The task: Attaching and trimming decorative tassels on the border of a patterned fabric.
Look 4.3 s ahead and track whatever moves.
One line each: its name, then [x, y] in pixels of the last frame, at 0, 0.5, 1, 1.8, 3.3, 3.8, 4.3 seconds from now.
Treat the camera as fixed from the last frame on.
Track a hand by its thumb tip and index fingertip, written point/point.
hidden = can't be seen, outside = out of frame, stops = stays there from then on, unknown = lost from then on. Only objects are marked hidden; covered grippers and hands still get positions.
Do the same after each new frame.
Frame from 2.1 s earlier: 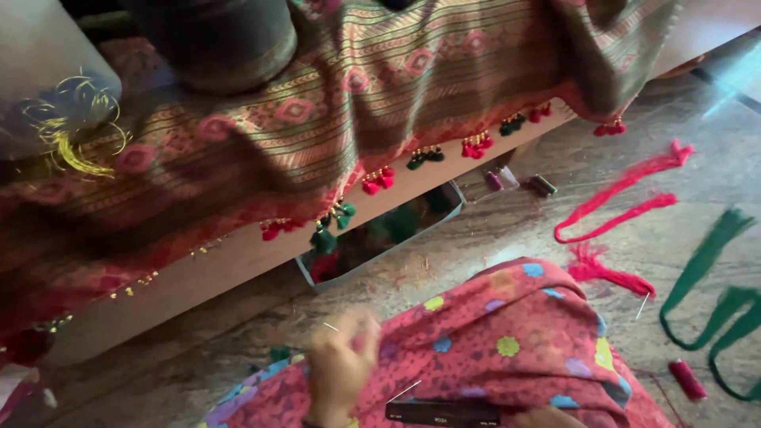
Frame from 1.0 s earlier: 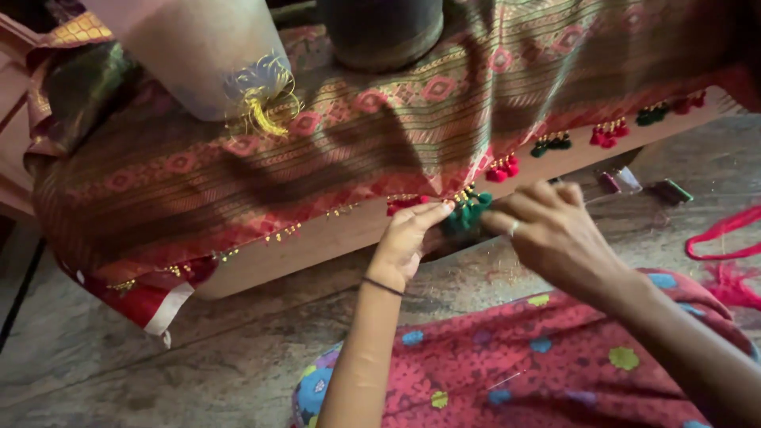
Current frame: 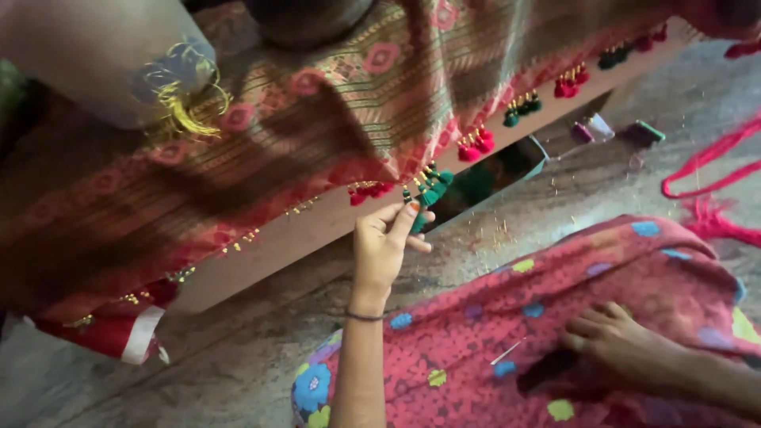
dark comb: [549, 367] [563, 338] stops
black-handled scissors: hidden outside [589, 395] [523, 211] outside hidden hidden
green tassel: [416, 215] [416, 212] [412, 214] [408, 204] [460, 186] stops
left hand: [412, 205]/[426, 210] [411, 211]/[428, 214] [404, 214]/[421, 215] [406, 215]/[420, 211] [401, 224]/[393, 229] unknown
right hand: [587, 377]/[571, 354] outside unknown

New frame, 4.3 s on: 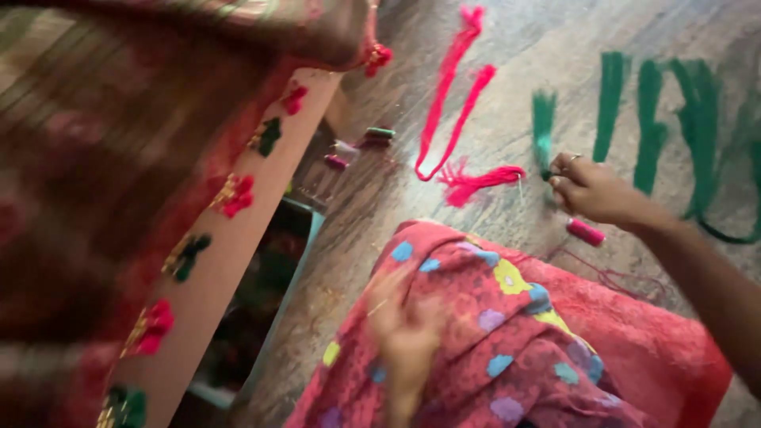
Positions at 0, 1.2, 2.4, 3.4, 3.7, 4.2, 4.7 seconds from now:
green thread skein: [543, 143] outside outside outside outside outside outside
left hand: [423, 306]/[402, 276] outside outside outside outside outside outside
right hand: [551, 186]/[552, 185] outside outside outside outside outside outside

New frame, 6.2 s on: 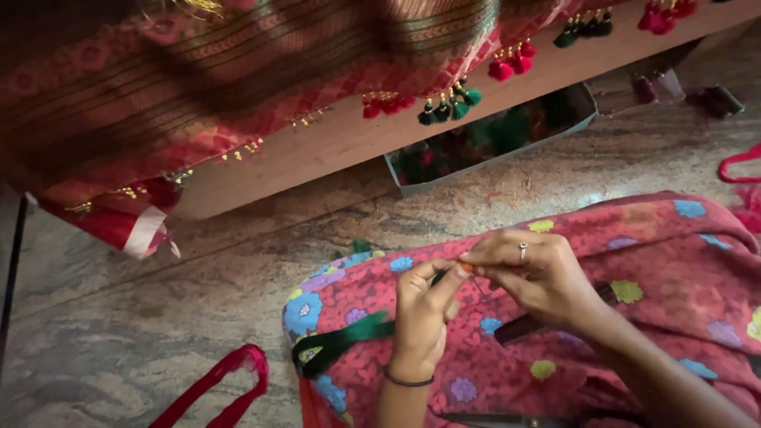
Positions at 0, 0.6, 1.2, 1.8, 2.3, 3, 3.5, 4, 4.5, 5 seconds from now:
green thread skein: [347, 336] [348, 333] [354, 335] [358, 330] [357, 333] [355, 337] [362, 332] [350, 331] [346, 334] [344, 334]
long sewing needle: [478, 283] [474, 292] hidden hidden hidden hidden hidden [526, 241] [505, 267] [508, 275]
left hand: [459, 268]/[462, 270] [434, 253]/[454, 255] [427, 251]/[451, 241] [437, 246]/[456, 236] [447, 250]/[447, 235] [462, 255]/[466, 243] [491, 296]/[490, 282] [454, 273]/[456, 261] [457, 274]/[462, 267] [460, 280]/[464, 273]
right hand: [483, 269]/[468, 253] [487, 259]/[482, 257] [498, 263]/[482, 253] [473, 262]/[469, 268] [494, 256]/[479, 239] [472, 282]/[462, 272] [501, 289]/[498, 286] [530, 246]/[511, 237] [503, 273]/[512, 276] [502, 281]/[516, 284]

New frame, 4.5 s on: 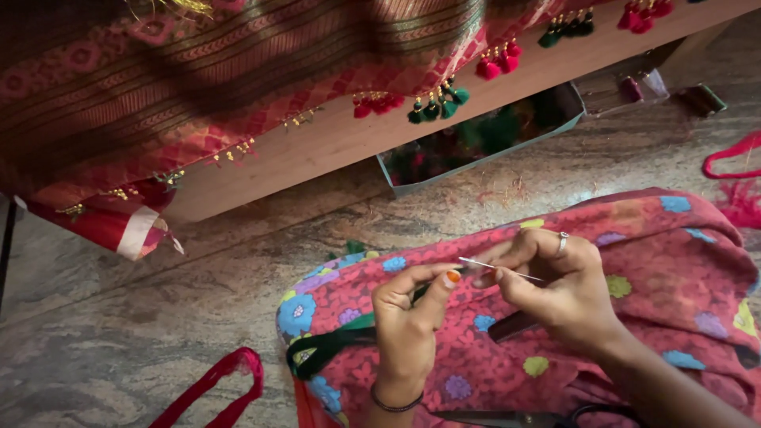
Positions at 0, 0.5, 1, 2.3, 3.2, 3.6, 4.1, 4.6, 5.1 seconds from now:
green thread skein: [339, 339] [337, 340] [338, 338] [340, 342] [356, 343] [353, 346] [350, 348] [353, 343] [358, 336]
long sewing needle: [499, 269] [502, 276] [477, 267] [461, 289] hidden hidden hidden hidden [487, 256]
left hand: [451, 276]/[456, 268] [454, 282]/[458, 275] [452, 268]/[455, 264] [440, 270]/[447, 274] [484, 293]/[475, 272] [468, 278]/[471, 277] [485, 290]/[474, 281] [502, 280]/[478, 271] [446, 248]/[437, 241]
right hand: [497, 275]/[506, 278] [497, 282]/[510, 286] [496, 268]/[504, 275] [464, 279]/[453, 257] [490, 275]/[484, 278] [486, 284]/[473, 271] [489, 287]/[481, 288] [495, 265]/[491, 266] [495, 265]/[489, 269]

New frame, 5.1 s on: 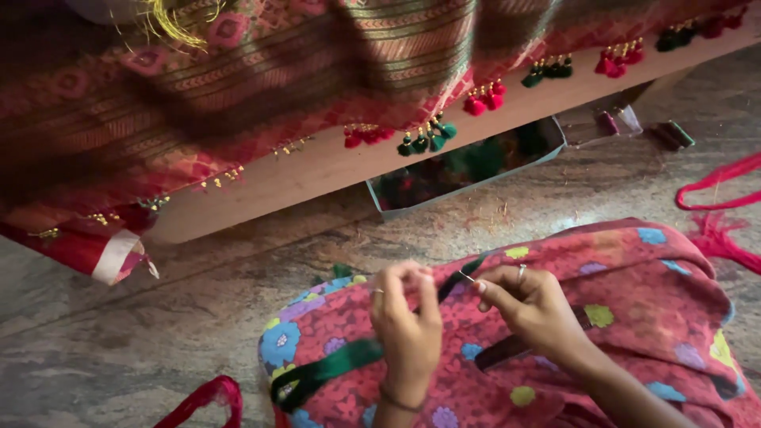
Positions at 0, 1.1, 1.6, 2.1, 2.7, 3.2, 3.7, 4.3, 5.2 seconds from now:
dark comb: [517, 344] [517, 344] [517, 344] [517, 344] [517, 344] [517, 344] [526, 342] [579, 319] [653, 286]
green thread skein: [342, 359] [451, 237] [628, 162] [730, 218] outside outside outside outside [639, 305]
long sewing needle: [471, 279] [559, 153] [706, 78] outside outside outside outside hidden hidden
left hand: [432, 272]/[423, 265] [355, 325]/[354, 312] [459, 282]/[455, 270] outside outside outside outside outside [576, 313]/[582, 320]
right hand: [479, 288]/[473, 292] [554, 157]/[561, 174] [714, 86]/[721, 71] outside outside outside [507, 359]/[504, 340] [549, 371]/[552, 363] [651, 329]/[647, 308]

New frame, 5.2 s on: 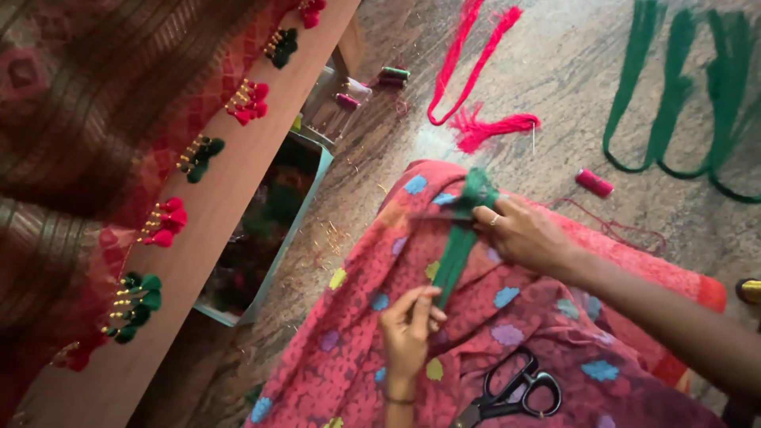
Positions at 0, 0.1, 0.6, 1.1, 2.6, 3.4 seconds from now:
dark comb: [458, 218] [448, 205] [525, 168] [475, 228] [469, 195] [470, 176]
green thread skein: [459, 244] [454, 243] [460, 235] [456, 246] [425, 260] [440, 248]
long sewing needle: hidden hidden hidden hidden [366, 327] [403, 317]
left hand: [423, 294]/[435, 291] [429, 286]/[439, 283] [414, 306]/[426, 297] [415, 307]/[426, 296] [371, 319]/[365, 307] [402, 318]/[398, 302]
right hand: [483, 252]/[469, 237] [474, 229]/[469, 211] [528, 197]/[525, 178] [488, 241]/[485, 230] [492, 182]/[493, 172] [477, 207]/[480, 197]

